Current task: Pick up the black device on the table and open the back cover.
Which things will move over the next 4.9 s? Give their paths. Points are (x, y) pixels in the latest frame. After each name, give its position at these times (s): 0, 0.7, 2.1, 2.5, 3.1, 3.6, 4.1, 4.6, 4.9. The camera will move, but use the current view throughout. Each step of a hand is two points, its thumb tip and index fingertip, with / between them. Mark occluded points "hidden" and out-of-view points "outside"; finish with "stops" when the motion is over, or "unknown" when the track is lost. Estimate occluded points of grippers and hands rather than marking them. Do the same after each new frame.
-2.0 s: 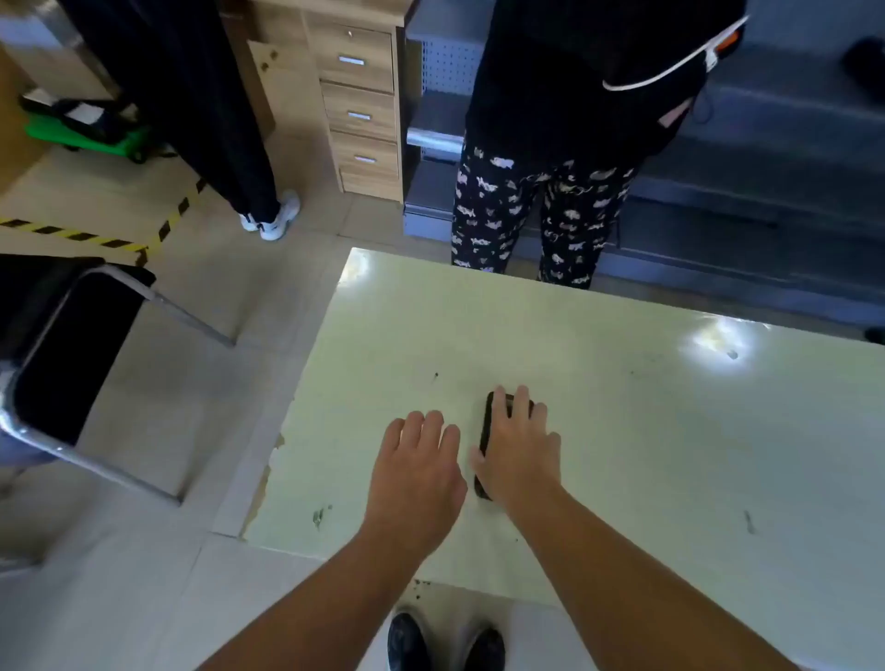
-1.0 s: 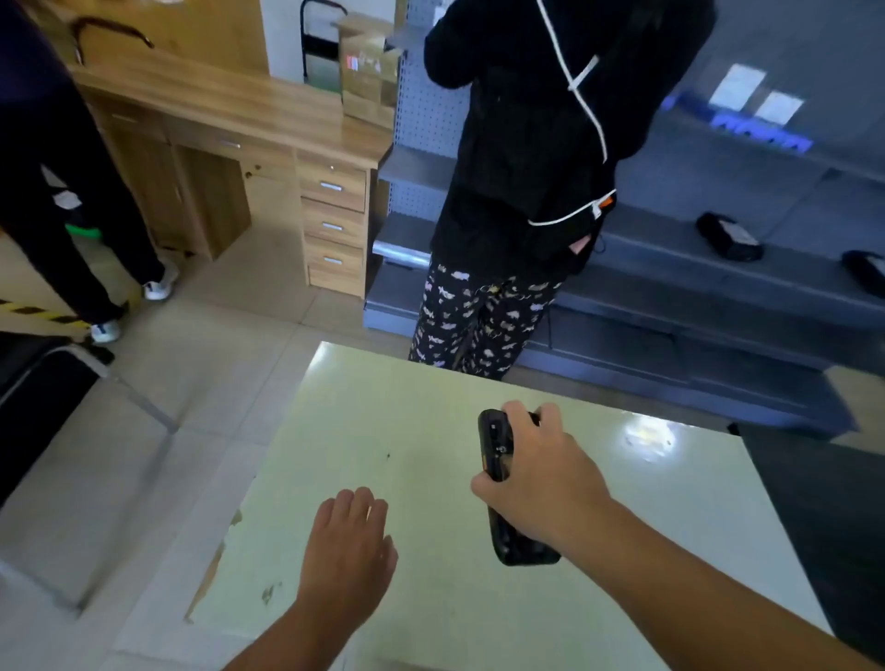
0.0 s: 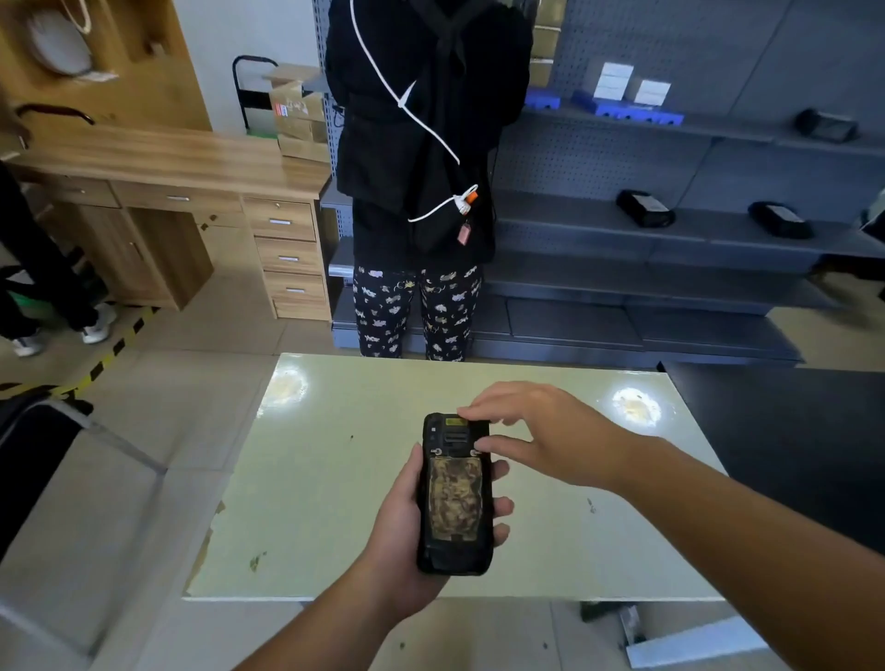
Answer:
black handheld device: (455, 494) (459, 518) (429, 532) (433, 536) (415, 481) (418, 477) (410, 444) (414, 471) (414, 482)
mottled brown back cover: (455, 499) (459, 521) (429, 535) (433, 543) (416, 486) (417, 470) (418, 456) (421, 484) (425, 493)
left hand: (431, 441)/(495, 452) (441, 459)/(506, 474) (412, 472)/(477, 483) (417, 476)/(480, 491) (395, 441)/(447, 444) (395, 439)/(444, 439) (389, 410)/(428, 420) (390, 436)/(432, 441) (390, 448)/(434, 452)
right hand: (479, 438)/(456, 417) (488, 456)/(472, 437) (452, 469)/(423, 446) (444, 458)/(438, 442) (409, 437)/(414, 445) (427, 447)/(419, 446) (417, 424)/(400, 427) (423, 455)/(412, 454) (430, 437)/(429, 439)

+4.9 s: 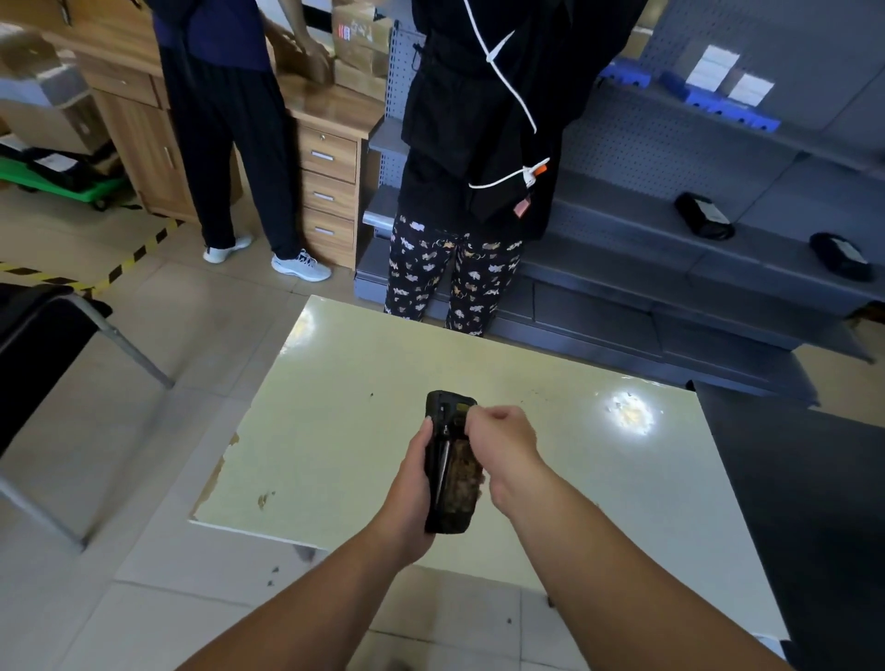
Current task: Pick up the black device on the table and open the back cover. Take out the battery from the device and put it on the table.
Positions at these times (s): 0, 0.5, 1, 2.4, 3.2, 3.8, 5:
black handheld device: (449, 462) (431, 452) (442, 463) (430, 473) (433, 471) (428, 461) hidden
mottled brown back cover: (458, 475) (467, 446) (511, 395) hidden hidden hidden (473, 475)
left hand: (429, 422)/(473, 435) (414, 418)/(468, 424) (419, 422)/(467, 430) (400, 436)/(448, 449) (403, 431)/(451, 446) (399, 430)/(449, 440) unknown
right hand: (472, 419)/(469, 420) (435, 445)/(468, 405) (490, 390)/(518, 366) (438, 509)/(437, 470) (432, 497)/(436, 447) (436, 472)/(437, 450) unknown

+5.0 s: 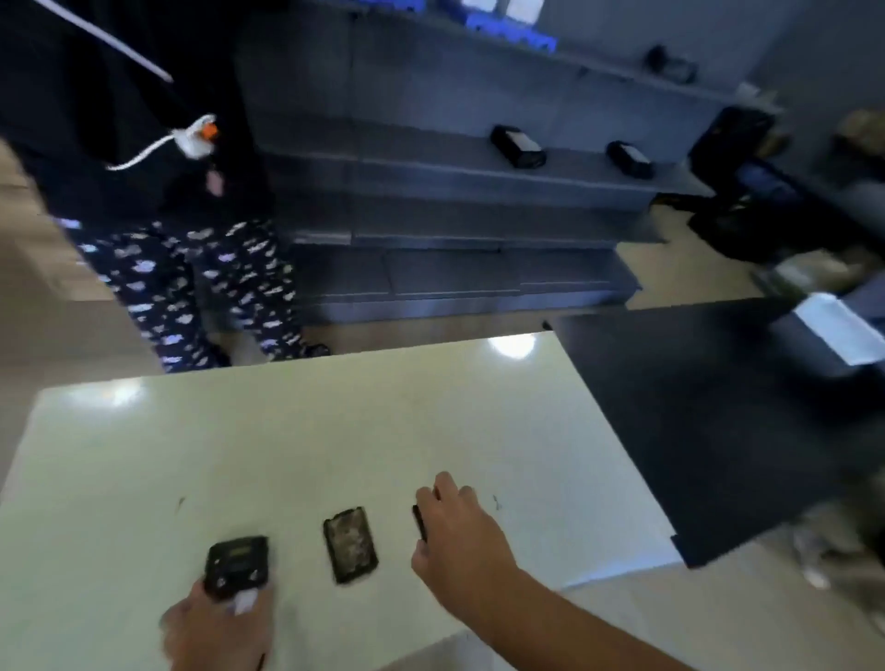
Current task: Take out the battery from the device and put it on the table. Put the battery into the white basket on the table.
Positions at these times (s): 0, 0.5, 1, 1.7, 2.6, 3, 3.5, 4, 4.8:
black labelled battery: hidden hidden hidden hidden hidden (868, 328) (834, 334) (852, 334) (852, 334)

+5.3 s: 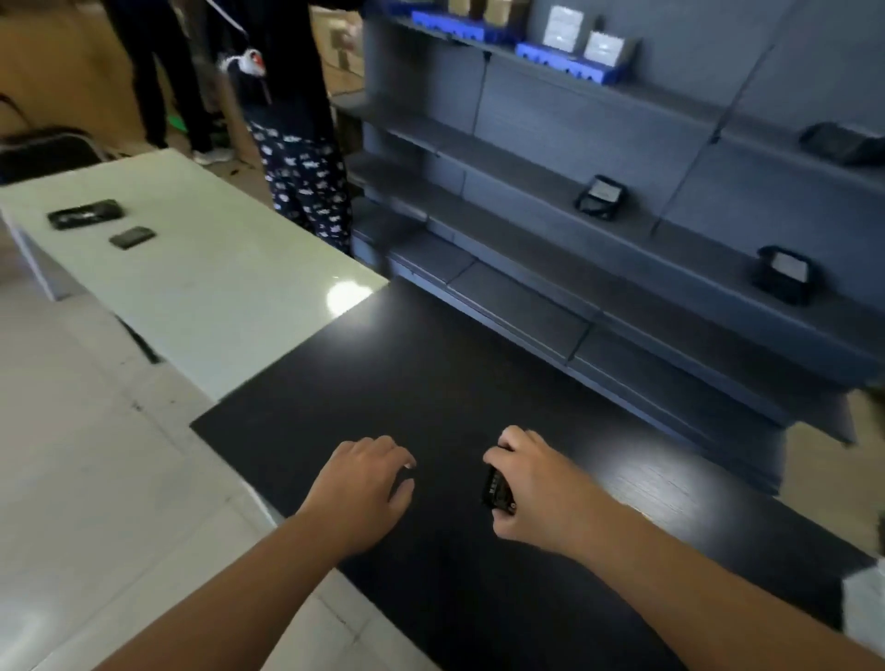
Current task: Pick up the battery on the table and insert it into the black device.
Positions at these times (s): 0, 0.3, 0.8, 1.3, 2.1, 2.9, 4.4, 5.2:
black handheld device: (86, 214) (86, 214) (86, 214) (86, 214) (86, 214) (85, 216) (14, 137) (17, 130)
black labelled battery: (499, 490) (320, 405) (154, 294) (38, 211) (20, 164) (8, 181) outside outside
left hand: (413, 476)/(417, 459) (230, 412)/(242, 399) (65, 300)/(83, 297) outside (3, 158)/(25, 164) (72, 221)/(79, 210) (15, 110)/(30, 127) (17, 100)/(36, 123)
right hand: (488, 503)/(484, 465) (309, 418)/(311, 391) (150, 302)/(158, 288) (30, 216)/(49, 206) (12, 164)/(34, 163) outside/(28, 182) outside outside

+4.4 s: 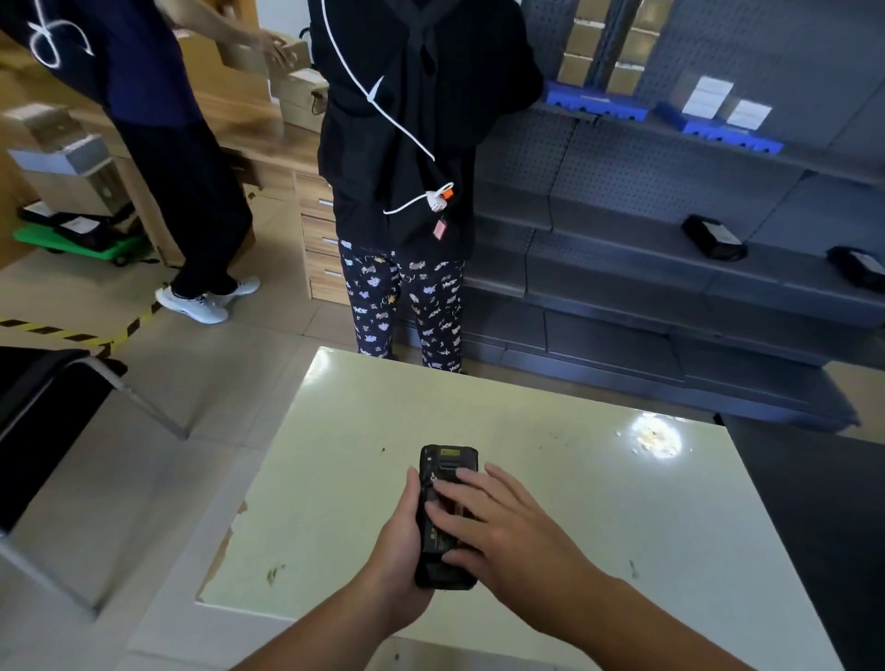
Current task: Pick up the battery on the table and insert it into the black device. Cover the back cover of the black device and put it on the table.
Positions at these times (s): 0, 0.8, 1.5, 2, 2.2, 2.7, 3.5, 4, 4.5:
black handheld device: (447, 516) (453, 503) (429, 504) (427, 506) (443, 487) (439, 485) (441, 492) (440, 488) (435, 494)
mottled brown back cover: hidden hidden (489, 534) (492, 444) (461, 457) (445, 489) (445, 502) (448, 493) (438, 496)
black labelled battery: (444, 527) (454, 507) (428, 511) (427, 512) (442, 507) hidden hidden hidden hidden
left hand: (415, 466)/(473, 487) (422, 450)/(480, 477) (408, 463)/(459, 483) (400, 457)/(455, 482) (411, 436)/(474, 453) (408, 431)/(464, 447) (416, 440)/(472, 459) (411, 433)/(470, 452) (402, 440)/(465, 459)
right hand: (450, 550)/(432, 513) (458, 517)/(430, 486) (476, 567)/(483, 506) (488, 441)/(488, 425) (453, 455)/(437, 428) (434, 484)/(414, 446) (437, 508)/(427, 450) (441, 500)/(428, 442) (437, 504)/(421, 446)

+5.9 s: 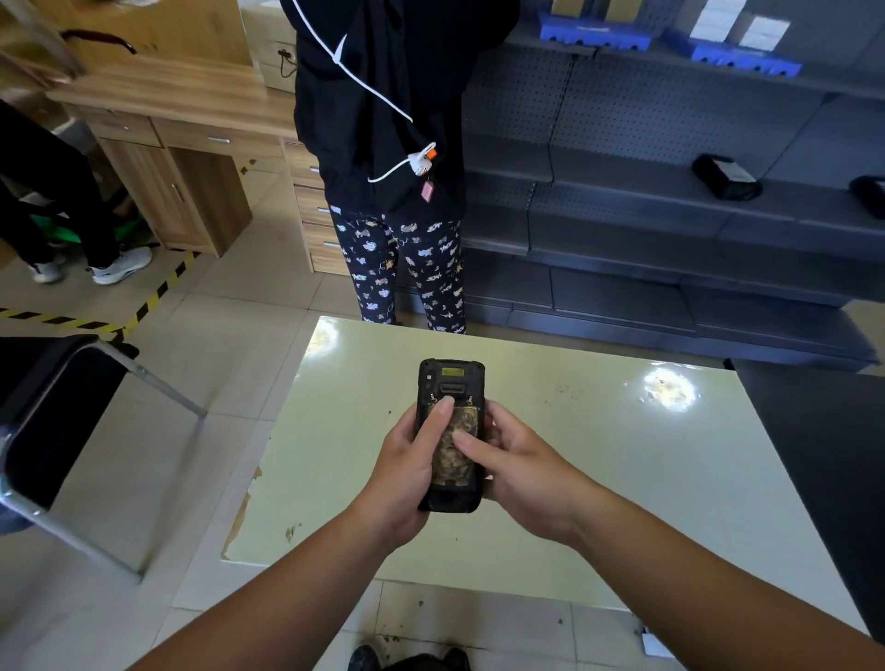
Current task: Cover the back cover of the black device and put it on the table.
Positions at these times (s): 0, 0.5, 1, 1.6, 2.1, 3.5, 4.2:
black handheld device: (449, 436) (454, 449) (456, 458) (452, 464) (450, 478) (449, 483) (433, 466)
mottled brown back cover: (454, 447) (457, 463) (458, 472) (454, 475) (451, 488) (450, 493) (437, 468)
left hand: (450, 401)/(467, 396) (450, 417)/(464, 408) (448, 421)/(464, 418) (434, 428)/(460, 442) (429, 443)/(458, 458) (424, 449)/(443, 470) (412, 420)/(453, 432)
right hand: (454, 434)/(446, 403) (467, 416)/(451, 417) (466, 424)/(451, 429) (477, 428)/(469, 446) (474, 438)/(466, 453) (472, 445)/(471, 469) (409, 477)/(453, 391)

